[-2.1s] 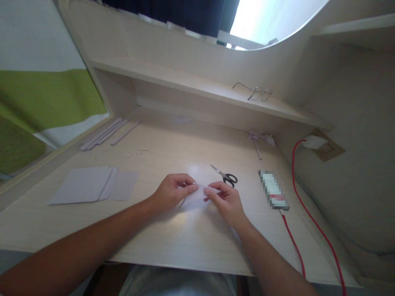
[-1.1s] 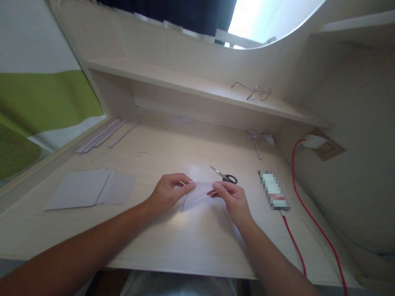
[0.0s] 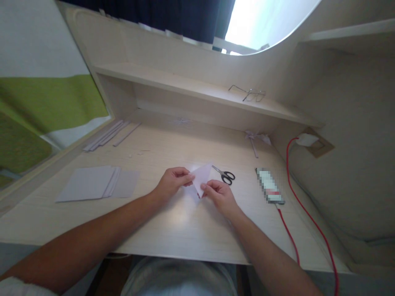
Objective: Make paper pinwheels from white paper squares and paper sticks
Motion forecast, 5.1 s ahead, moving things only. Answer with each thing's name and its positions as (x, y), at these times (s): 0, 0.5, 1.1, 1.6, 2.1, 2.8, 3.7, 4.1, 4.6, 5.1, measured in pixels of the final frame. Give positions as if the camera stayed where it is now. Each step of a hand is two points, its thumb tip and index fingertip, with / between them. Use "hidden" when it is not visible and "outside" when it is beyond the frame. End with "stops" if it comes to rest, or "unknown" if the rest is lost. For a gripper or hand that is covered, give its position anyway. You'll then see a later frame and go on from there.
white paper square: (201, 178) (197, 176) (201, 188) (200, 191) (197, 188) (203, 173) (201, 188) (203, 190) (204, 181) (199, 183)
left hand: (197, 177)/(192, 181) (194, 172)/(189, 177) (199, 182)/(192, 188) (198, 186)/(192, 189) (196, 181)/(190, 185) (196, 186)/(195, 186) (190, 185)/(197, 186) (190, 191)/(201, 191) (199, 188)/(201, 178) (194, 178)/(197, 177)
right hand: (201, 186)/(201, 194) (199, 190)/(199, 196) (207, 181)/(205, 189) (212, 178)/(208, 186) (204, 184)/(206, 192) (216, 177)/(218, 170) (211, 191)/(204, 186) (207, 189)/(205, 188) (207, 184)/(206, 182) (208, 182)/(207, 174)

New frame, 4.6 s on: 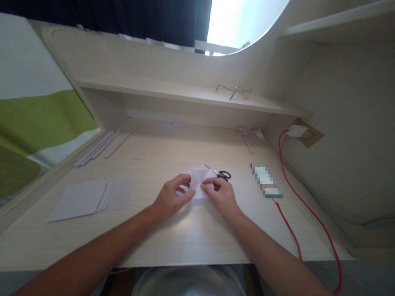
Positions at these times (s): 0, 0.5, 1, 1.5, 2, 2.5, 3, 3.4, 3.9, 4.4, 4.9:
white paper square: (199, 183) (193, 186) (194, 194) (193, 194) (195, 199) (196, 196) (197, 187) (194, 188) (192, 194) (195, 192) (198, 156)
left hand: (193, 191)/(195, 181) (188, 182)/(191, 180) (189, 187)/(193, 184) (185, 188)/(190, 185) (188, 193)/(192, 192) (187, 188)/(190, 184) (189, 182)/(185, 181) (189, 184)/(186, 183) (190, 190)/(188, 187) (190, 189)/(191, 194) (192, 156)/(191, 163)
right hand: (202, 186)/(202, 185) (202, 185)/(201, 176) (200, 190)/(199, 186) (205, 189)/(197, 185) (198, 193)/(199, 189) (199, 191)/(201, 187) (206, 178)/(203, 184) (201, 186)/(205, 181) (198, 189)/(200, 186) (200, 188)/(197, 185) (224, 177)/(223, 174)

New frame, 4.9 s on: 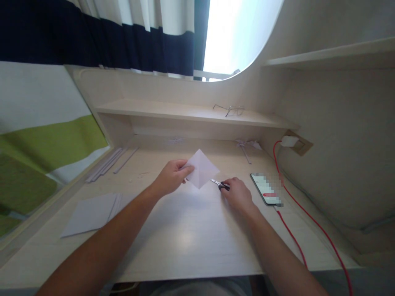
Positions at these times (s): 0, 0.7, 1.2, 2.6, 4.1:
white paper square: (200, 169) (200, 156) (208, 161) (198, 149) (203, 153)
black-handled scissors: (221, 184) (217, 185) (233, 161) (215, 180) (209, 188)
left hand: (195, 168)/(194, 174) (195, 157)/(196, 141) (203, 158)/(201, 159) (192, 149)/(188, 157) (201, 156)/(196, 158)
right hand: (225, 187)/(224, 185) (222, 190)/(222, 190) (226, 165)/(226, 169) (208, 187)/(210, 188) (200, 199)/(207, 197)

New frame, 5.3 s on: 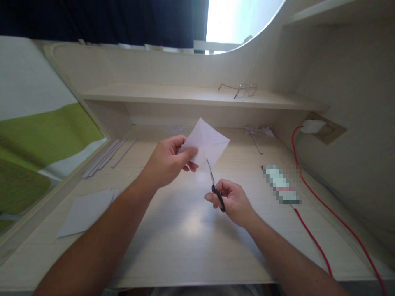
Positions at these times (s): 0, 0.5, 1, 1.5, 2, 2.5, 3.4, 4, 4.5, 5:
white paper square: (205, 145) (209, 152) (208, 151) (188, 147) (215, 174) (201, 145) (206, 148) stops
black-handled scissors: (214, 185) (215, 184) (216, 183) (219, 182) (242, 169) (221, 177) (213, 186) (214, 185) stops
left hand: (202, 149)/(196, 152) (204, 155)/(200, 158) (205, 155)/(200, 159) (186, 144)/(184, 143) (210, 173)/(208, 178) (196, 149)/(191, 158) (196, 151)/(194, 160) (197, 151)/(194, 160) (199, 154)/(197, 163) (199, 154)/(197, 163)
right hand: (204, 195)/(217, 198) (204, 195)/(216, 197) (204, 193)/(218, 196) (205, 194)/(215, 191) (224, 176)/(230, 178) (211, 185)/(215, 185) (203, 197)/(212, 197) (204, 195)/(215, 198) stops

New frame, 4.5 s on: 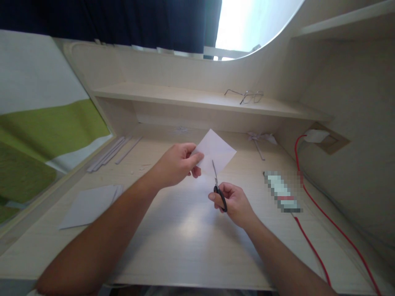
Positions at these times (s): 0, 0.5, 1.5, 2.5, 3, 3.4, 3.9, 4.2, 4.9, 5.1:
white paper square: (214, 153) (213, 153) (197, 151) (210, 189) (223, 174) (217, 162) (206, 146) (208, 149) (209, 149) (211, 153)
black-handled scissors: (217, 185) (218, 185) (222, 185) (234, 176) (250, 172) (242, 169) (216, 185) stops
left hand: (205, 155)/(202, 164) (205, 156)/(202, 164) (190, 152)/(187, 156) (209, 177)/(205, 177) (218, 174)/(215, 180) (211, 165)/(208, 171) (201, 150)/(196, 156) (202, 153)/(197, 159) (203, 153)/(198, 160) (205, 156)/(200, 163)
right hand: (207, 195)/(217, 200) (208, 194)/(219, 199) (209, 197)/(218, 194) (220, 184)/(225, 184) (232, 174)/(235, 175) (227, 175)/(228, 177) (208, 194)/(212, 197) (208, 194)/(213, 199) (207, 193)/(216, 202) (208, 192)/(215, 201)

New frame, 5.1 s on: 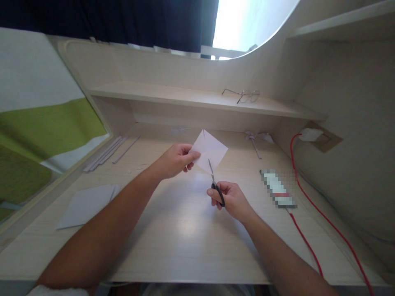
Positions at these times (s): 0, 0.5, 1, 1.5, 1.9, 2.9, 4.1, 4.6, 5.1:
white paper square: (208, 152) (208, 152) (208, 152) (192, 140) (208, 181) (200, 147) (204, 150) (205, 153) (206, 154)
black-handled scissors: (214, 183) (214, 181) (214, 181) (212, 187) (231, 174) (213, 185) stops
left hand: (202, 155)/(197, 162) (202, 155)/(197, 163) (202, 156)/(197, 162) (188, 145)/(185, 148) (205, 177)/(201, 179) (194, 151)/(190, 156) (198, 155)/(193, 160) (199, 157)/(194, 161) (200, 158)/(195, 163)
right hand: (205, 190)/(213, 199) (206, 189)/(215, 198) (205, 189)/(215, 198) (205, 196)/(214, 197) (217, 183)/(220, 183) (205, 194)/(207, 197) (205, 192)/(214, 201) stops

